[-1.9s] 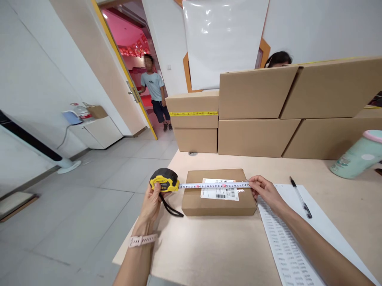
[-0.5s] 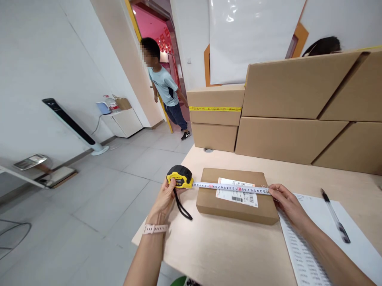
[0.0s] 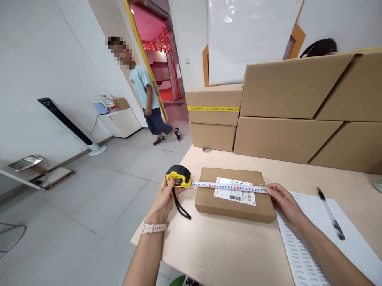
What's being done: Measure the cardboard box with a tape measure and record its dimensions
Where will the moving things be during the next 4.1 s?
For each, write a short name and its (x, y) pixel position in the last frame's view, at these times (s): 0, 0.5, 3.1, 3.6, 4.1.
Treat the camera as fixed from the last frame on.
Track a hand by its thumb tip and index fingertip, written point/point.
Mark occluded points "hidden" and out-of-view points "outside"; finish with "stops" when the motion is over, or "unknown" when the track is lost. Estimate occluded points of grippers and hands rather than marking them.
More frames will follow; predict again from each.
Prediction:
yellow and black tape measure: (178, 177) (178, 176) outside outside outside
left hand: (174, 177)/(177, 174) (173, 178)/(175, 173) (236, 276)/(256, 277) unknown
right hand: (267, 187)/(267, 190) (268, 187)/(267, 190) (232, 170)/(233, 173) stops

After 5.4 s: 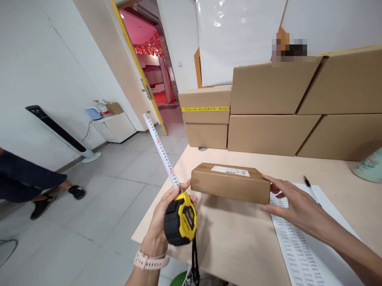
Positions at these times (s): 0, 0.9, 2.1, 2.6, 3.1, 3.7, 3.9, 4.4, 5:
yellow and black tape measure: (181, 220) (210, 247) (209, 239) (213, 241) (212, 237) (212, 239) (212, 239) (213, 242) (195, 253)
small flat cardboard box with shipping label: (230, 183) (230, 160) (229, 159) (229, 159) (229, 159) (229, 159) (229, 159) (229, 159) (229, 170)
left hand: (182, 187)/(189, 184) (224, 200)/(231, 212) (225, 201)/(244, 203) (227, 202)/(243, 203) (228, 207)/(241, 199) (223, 196)/(240, 199) (225, 195)/(241, 200) (224, 197)/(240, 200) (204, 200)/(215, 209)
right hand: (263, 203)/(261, 176) (252, 142)/(250, 147) (232, 143)/(231, 144) stops

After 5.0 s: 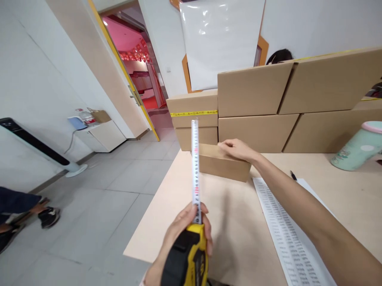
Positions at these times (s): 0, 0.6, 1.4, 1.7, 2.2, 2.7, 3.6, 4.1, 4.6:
yellow and black tape measure: (187, 258) (182, 276) (194, 249) (194, 238) (197, 232) (197, 215) stops
small flat cardboard box with shipping label: (220, 170) (220, 181) stops
black and clear pen: (289, 172) (289, 172) (289, 172) (289, 172) (300, 185) (328, 170) (308, 174) (308, 172) (304, 168)
left hand: (196, 204)/(207, 212) (212, 234)/(217, 248) (229, 244)/(225, 222) (225, 223)/(218, 213) (219, 209)/(214, 210) (285, 242)/(281, 234) (288, 204)/(284, 192) stops

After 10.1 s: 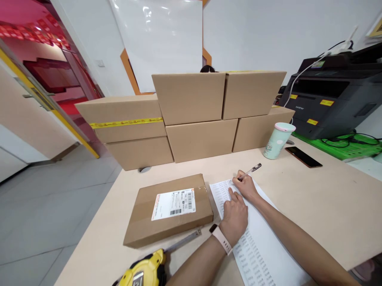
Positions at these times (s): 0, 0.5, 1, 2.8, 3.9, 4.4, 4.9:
yellow and black tape measure: (144, 272) (144, 272) outside outside (110, 212) (108, 213) (102, 219)
black and clear pen: (249, 172) (245, 184) (241, 197) stops
left hand: (245, 206)/(237, 193) (253, 214)/(246, 197) outside outside/(129, 277) (98, 197)/(105, 209) unknown
right hand: (234, 178)/(239, 181) (248, 179)/(240, 177) (242, 197)/(235, 193) (191, 164)/(192, 162) (205, 190)/(206, 190) (202, 192)/(204, 192) (200, 193)/(203, 192)

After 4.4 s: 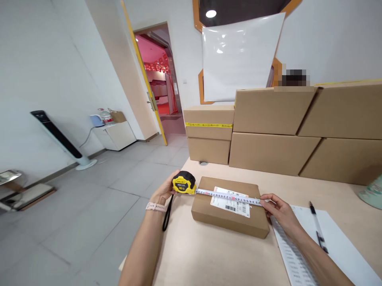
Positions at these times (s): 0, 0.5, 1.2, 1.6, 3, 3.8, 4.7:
yellow and black tape measure: (184, 183) (181, 185) (180, 184) (181, 184) (182, 189) (224, 284) outside
right hand: (261, 199)/(261, 200) (258, 200)/(259, 200) (258, 198)/(257, 197) (259, 199)/(258, 197) (266, 194)/(267, 193) (232, 178)/(232, 176) (230, 181)/(229, 180)

